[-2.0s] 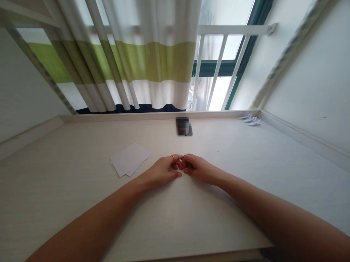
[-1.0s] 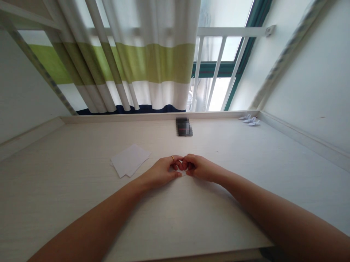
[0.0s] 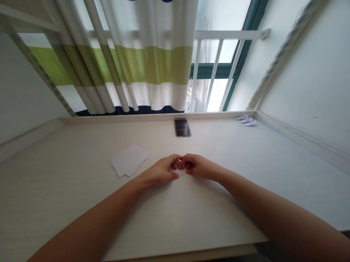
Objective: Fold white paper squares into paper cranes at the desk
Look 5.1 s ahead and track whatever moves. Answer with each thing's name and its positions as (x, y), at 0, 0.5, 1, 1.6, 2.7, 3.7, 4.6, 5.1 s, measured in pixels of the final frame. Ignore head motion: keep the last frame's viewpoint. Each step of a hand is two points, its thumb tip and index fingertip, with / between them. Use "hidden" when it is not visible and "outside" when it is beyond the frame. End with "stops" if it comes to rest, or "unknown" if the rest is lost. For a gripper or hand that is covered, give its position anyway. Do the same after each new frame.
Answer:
left hand: (179, 176)/(186, 161) (177, 175)/(185, 161) (173, 167)/(182, 162) (180, 168)/(176, 170) (179, 172)/(181, 173) (177, 175)/(183, 175) (182, 175)/(182, 175) (180, 176)/(181, 175)
right hand: (190, 171)/(182, 169) (189, 170)/(185, 170) (188, 177)/(184, 182) (187, 176)/(179, 174) (184, 180)/(182, 182) (183, 173)/(184, 177) stops

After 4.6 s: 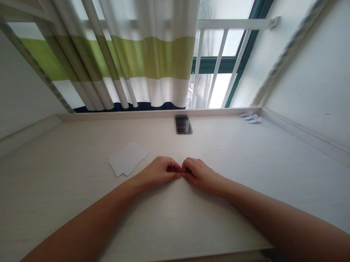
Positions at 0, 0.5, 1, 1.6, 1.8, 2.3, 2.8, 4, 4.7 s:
partly folded white paper crane: (181, 175) (181, 175) (180, 175) (182, 175) (183, 175) (180, 176) (182, 174) (186, 164) (186, 164)
left hand: (182, 175)/(183, 175) (181, 175)/(181, 175) (181, 176)/(181, 174) (180, 177)/(181, 174) (180, 177)/(181, 174) (177, 178)/(181, 174) (177, 178)/(181, 169) (188, 164)/(186, 161) (187, 163)/(186, 162)
right hand: (184, 173)/(186, 175) (185, 173)/(187, 176) (186, 173)/(187, 176) (192, 174)/(186, 174) (185, 171)/(185, 173) (185, 176)/(186, 174) (189, 180)/(184, 171) (188, 162)/(191, 163) (189, 161)/(185, 162)

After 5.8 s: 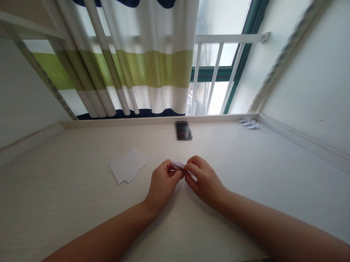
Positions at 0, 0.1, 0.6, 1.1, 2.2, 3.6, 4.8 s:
left hand: (183, 170)/(181, 170) (181, 168)/(180, 167) (185, 168)/(183, 167) (186, 169)/(184, 167) (187, 166)/(185, 166) (184, 167)/(180, 169) (182, 165)/(174, 159)

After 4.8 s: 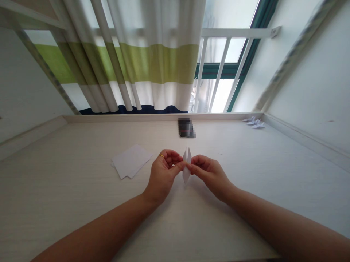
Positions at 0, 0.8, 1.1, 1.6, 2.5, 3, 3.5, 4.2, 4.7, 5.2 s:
partly folded white paper crane: (186, 166) (187, 166) (188, 165) (187, 172) (187, 176) stops
left hand: (186, 162)/(178, 156) (187, 161)/(179, 156) (188, 162)/(178, 156) (189, 164)/(180, 156) (192, 167)/(181, 163) (193, 167)/(181, 165) (193, 168)/(179, 163) (193, 170)/(180, 164) (194, 171)/(180, 165) (195, 172)/(181, 167)
right hand: (187, 165)/(191, 167) (188, 162)/(191, 167) (188, 162)/(191, 168) (187, 166)/(194, 172) (192, 164)/(192, 162) (191, 162)/(194, 166) (191, 163)/(196, 166) (193, 161)/(195, 164) (194, 157)/(194, 161) (189, 166)/(191, 169)

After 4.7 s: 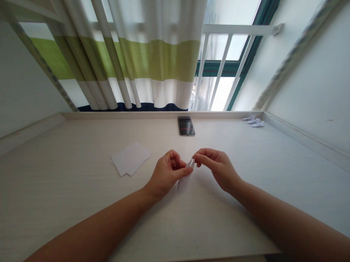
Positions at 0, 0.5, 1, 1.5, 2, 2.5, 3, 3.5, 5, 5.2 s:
partly folded white paper crane: (186, 175) (186, 175) (187, 175) (187, 178) (188, 182) (187, 183) (187, 182) (187, 167) (191, 167) (191, 167)
left hand: (194, 169)/(180, 163) (195, 170)/(182, 165) (195, 170)/(190, 168) (196, 174)/(192, 171) (196, 176)/(190, 173) (196, 176)/(190, 172) (196, 173)/(189, 171) (190, 162)/(186, 159) (189, 165)/(193, 155) (191, 166)/(191, 157)
right hand: (195, 154)/(194, 159) (189, 164)/(191, 167) (190, 164)/(193, 168) (191, 165)/(197, 169) (193, 155)/(194, 166) (192, 164)/(194, 167) (190, 160)/(192, 165) (187, 168)/(192, 170) (193, 165)/(193, 164) (194, 164)/(194, 163)

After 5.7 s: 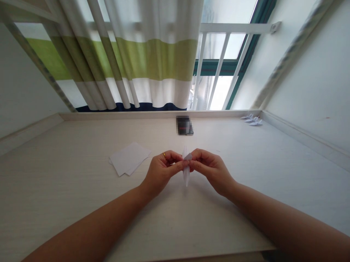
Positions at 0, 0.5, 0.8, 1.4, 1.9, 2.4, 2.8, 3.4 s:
left hand: (187, 162)/(183, 161) (187, 159)/(181, 158) (187, 160)/(183, 156) (188, 158)/(184, 160) (187, 159)/(181, 159) (188, 160)/(176, 155) (186, 158)/(177, 150) (185, 157)/(178, 151)
right hand: (189, 162)/(192, 164) (187, 162)/(192, 160) (188, 160)/(192, 155) (189, 158)/(191, 161) (187, 158)/(191, 162) (187, 158)/(192, 162) (186, 159)/(192, 163) (182, 165)/(186, 171)

